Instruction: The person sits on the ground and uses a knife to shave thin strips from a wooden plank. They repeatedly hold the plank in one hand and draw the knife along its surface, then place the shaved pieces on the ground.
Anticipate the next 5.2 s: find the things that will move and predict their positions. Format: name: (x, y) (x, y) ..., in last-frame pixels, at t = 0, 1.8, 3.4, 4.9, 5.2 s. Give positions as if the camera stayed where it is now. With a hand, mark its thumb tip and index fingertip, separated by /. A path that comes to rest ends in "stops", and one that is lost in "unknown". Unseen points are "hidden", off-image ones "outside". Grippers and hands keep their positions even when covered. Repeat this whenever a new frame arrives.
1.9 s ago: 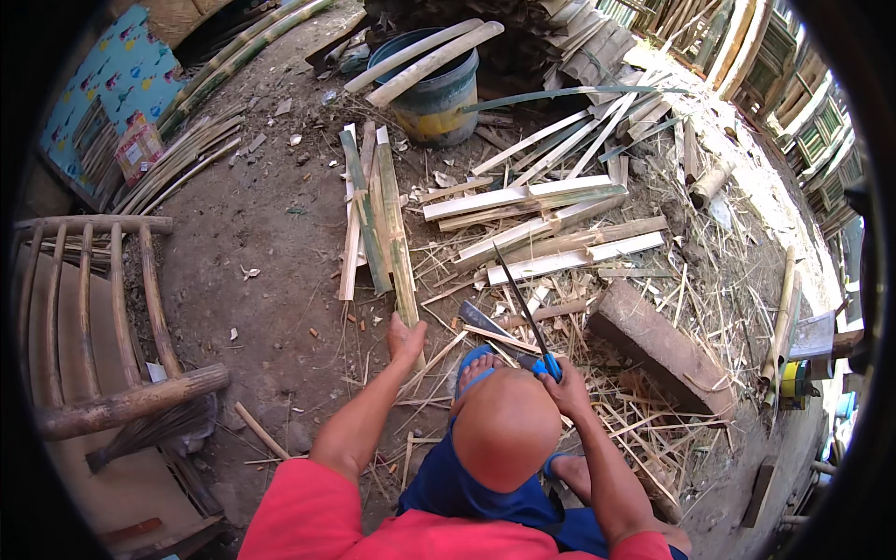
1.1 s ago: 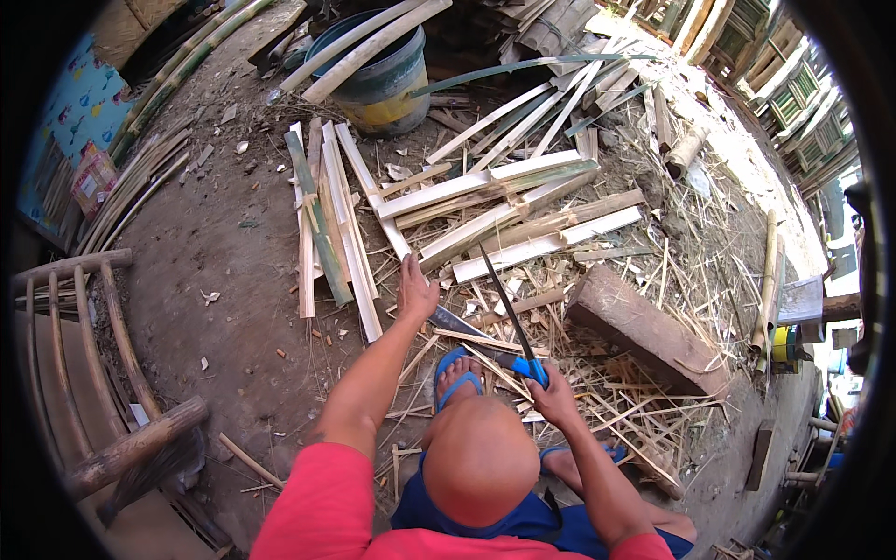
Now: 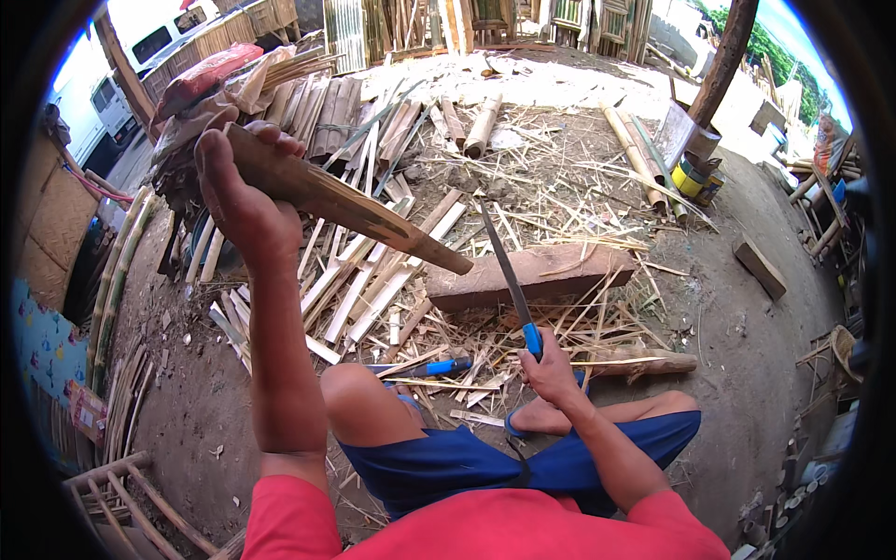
long knife with blue handle: (515, 291) (478, 247) (429, 261) (491, 180) (471, 177)
bamboo slat with greenish-brown back: (336, 200) (429, 236) (403, 235) (439, 228) (436, 224)
left hand: (213, 137)/(240, 118) (414, 187)/(396, 173) (337, 187)/(332, 181) (438, 186)/(417, 159) (430, 177)/(410, 156)
right hand: (520, 350)/(529, 337) (485, 321)/(491, 307) (478, 342)/(489, 331) (511, 305)/(526, 285) (507, 310)/(520, 288)

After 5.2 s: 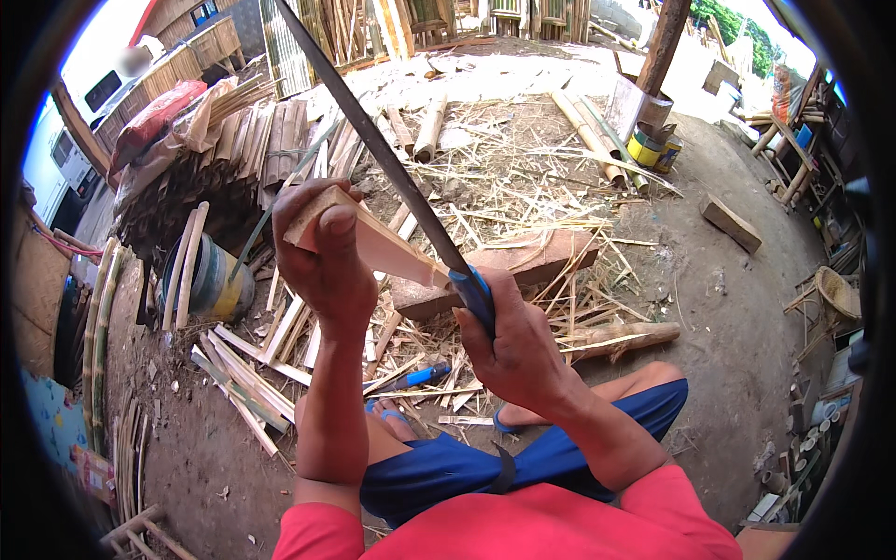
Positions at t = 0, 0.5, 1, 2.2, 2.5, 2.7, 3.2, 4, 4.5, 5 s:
long knife with blue handle: (403, 189) (390, 234) (451, 276) (434, 262) (416, 241) (413, 245) (447, 288) (442, 289) (458, 301) (471, 301)
bamboo slat with greenish-brown back: (372, 244) (366, 247) (355, 226) (367, 199) (364, 200) (360, 200) (325, 219) (325, 228) (327, 227) (327, 169)
left hand: (341, 207)/(327, 185) (312, 232)/(322, 193) (316, 198)/(327, 178) (393, 166)/(347, 138) (386, 169)/(335, 135) (349, 149)/(333, 133) (354, 200)/(331, 181) (366, 220)/(350, 216) (373, 236)/(355, 226) (327, 215)/(321, 205)
right hand: (461, 316)/(471, 292) (456, 324)/(465, 304) (455, 306)/(466, 295) (460, 296)/(463, 274) (456, 298)/(466, 280) (446, 294)/(454, 281) (472, 332)/(479, 321) (467, 339)/(474, 326) (479, 349)/(487, 339) (489, 347)/(497, 344)

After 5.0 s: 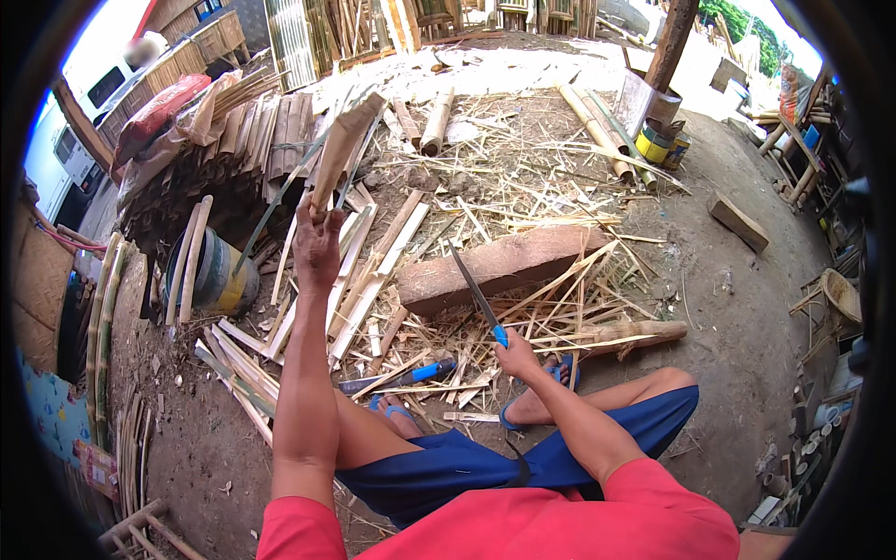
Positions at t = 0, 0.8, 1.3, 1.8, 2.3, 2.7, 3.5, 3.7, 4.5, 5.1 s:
long knife with blue handle: (479, 297) (405, 236) (402, 252) (466, 286) (454, 272) (468, 291) (460, 276) (406, 243) (452, 284) (463, 290)
bamboo slat with greenish-brown back: (333, 161) (341, 221) (321, 231) (337, 214) (345, 222) (332, 232) (335, 241) (344, 241) (354, 226) (280, 196)
left hand: (332, 209)/(326, 198) (326, 191)/(306, 192) (311, 205)/(294, 212) (294, 209)/(289, 182) (334, 217)/(341, 200) (306, 224)/(323, 214) (310, 218)/(288, 201) (331, 215)/(320, 210) (387, 222)/(374, 216) (337, 228)/(319, 232)
right hand: (496, 344)/(504, 341) (454, 318)/(458, 294) (448, 316)/(455, 300) (480, 331)/(490, 327) (458, 306)/(469, 296) (466, 322)/(475, 312) (475, 329)/(482, 317) (448, 317)/(454, 294) (470, 334)/(477, 321) (485, 341)/(489, 333)

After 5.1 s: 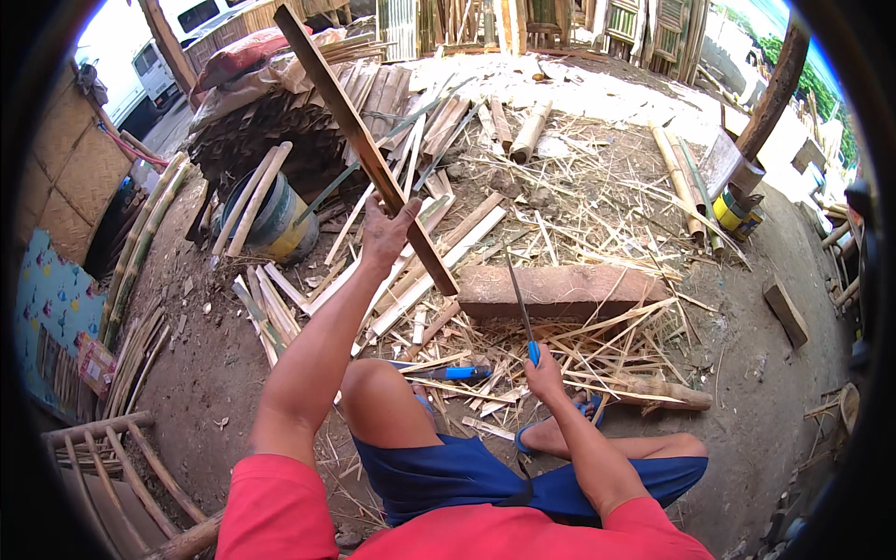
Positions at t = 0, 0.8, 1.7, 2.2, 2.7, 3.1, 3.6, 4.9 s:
long knife with blue handle: (521, 305) (417, 327) (482, 303) (547, 272) (514, 246) (478, 239) (514, 278) (539, 288)
bamboo slat with greenish-brown back: (375, 165) (287, 330) (292, 315) stops
wide pale bamboo slat: (433, 272) (433, 272) (414, 252) (417, 200) (464, 247) (453, 253) (450, 260) (447, 214)
left hand: (421, 212)/(400, 210) (331, 368)/(320, 371) (374, 276)/(367, 275) (371, 152)/(371, 123) (496, 234)/(456, 186) (461, 223)/(424, 181) (425, 244)/(395, 193) (398, 145)/(398, 124)
right hand: (527, 360)/(533, 353) (448, 365)/(457, 356) (494, 367)/(500, 359) (548, 360)/(558, 339) (540, 354)/(555, 328) (523, 345)/(537, 321) (525, 339)/(539, 326) (539, 340)/(547, 337)

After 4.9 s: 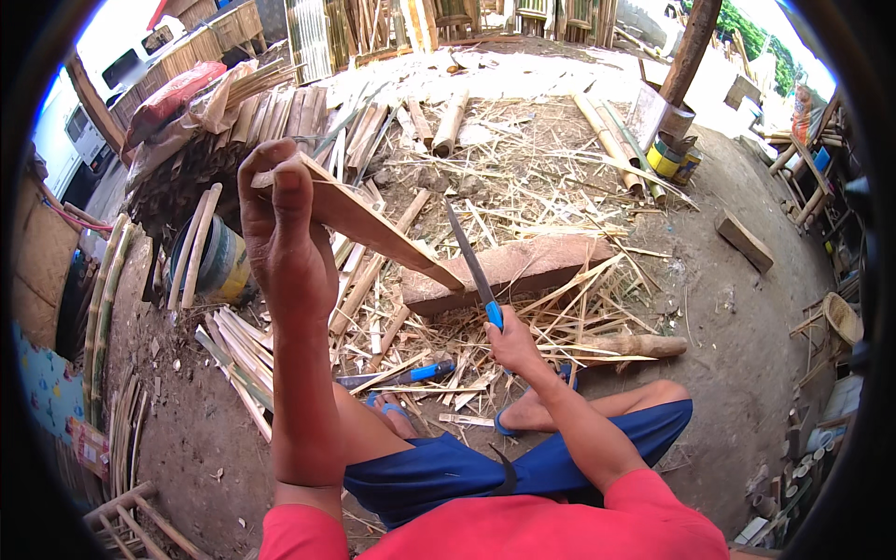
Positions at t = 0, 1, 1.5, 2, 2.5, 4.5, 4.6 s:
long knife with blue handle: (476, 273) (426, 232) (425, 224) (425, 229) (427, 256) (448, 273) (446, 271)
wide pale bamboo slat: (357, 221) (393, 229) (384, 213) (371, 203) (351, 218) (376, 205) (372, 205)
left hand: (276, 170)/(282, 149) (373, 177)/(328, 177) (374, 158)/(329, 158) (387, 184)/(342, 173) (330, 199)/(311, 190) (403, 170)/(349, 135) (403, 169)/(352, 135)
right hand: (487, 323)/(495, 319) (470, 322)/(482, 302) (459, 305)/(470, 285) (461, 310)/(472, 300) (455, 324)/(461, 306) (465, 304)/(474, 280) (465, 303)/(473, 281)

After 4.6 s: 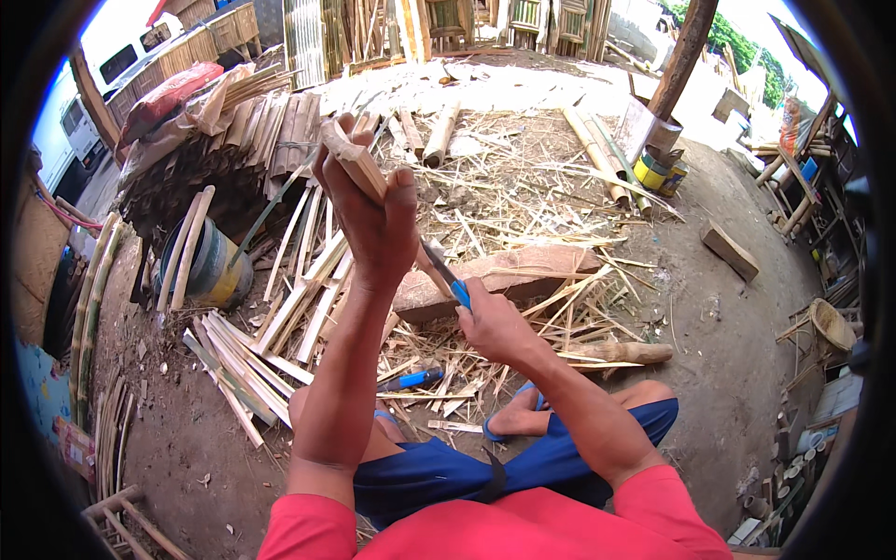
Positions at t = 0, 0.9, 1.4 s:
long knife with blue handle: (440, 269) (458, 297) (396, 245)
wide pale bamboo slat: (375, 200) (335, 214) (348, 216)
left hand: (407, 167)/(359, 133) (339, 191)/(324, 169) (358, 199)/(343, 172)
right hand: (458, 300)/(466, 279) (476, 338)/(483, 328) (434, 321)/(441, 299)

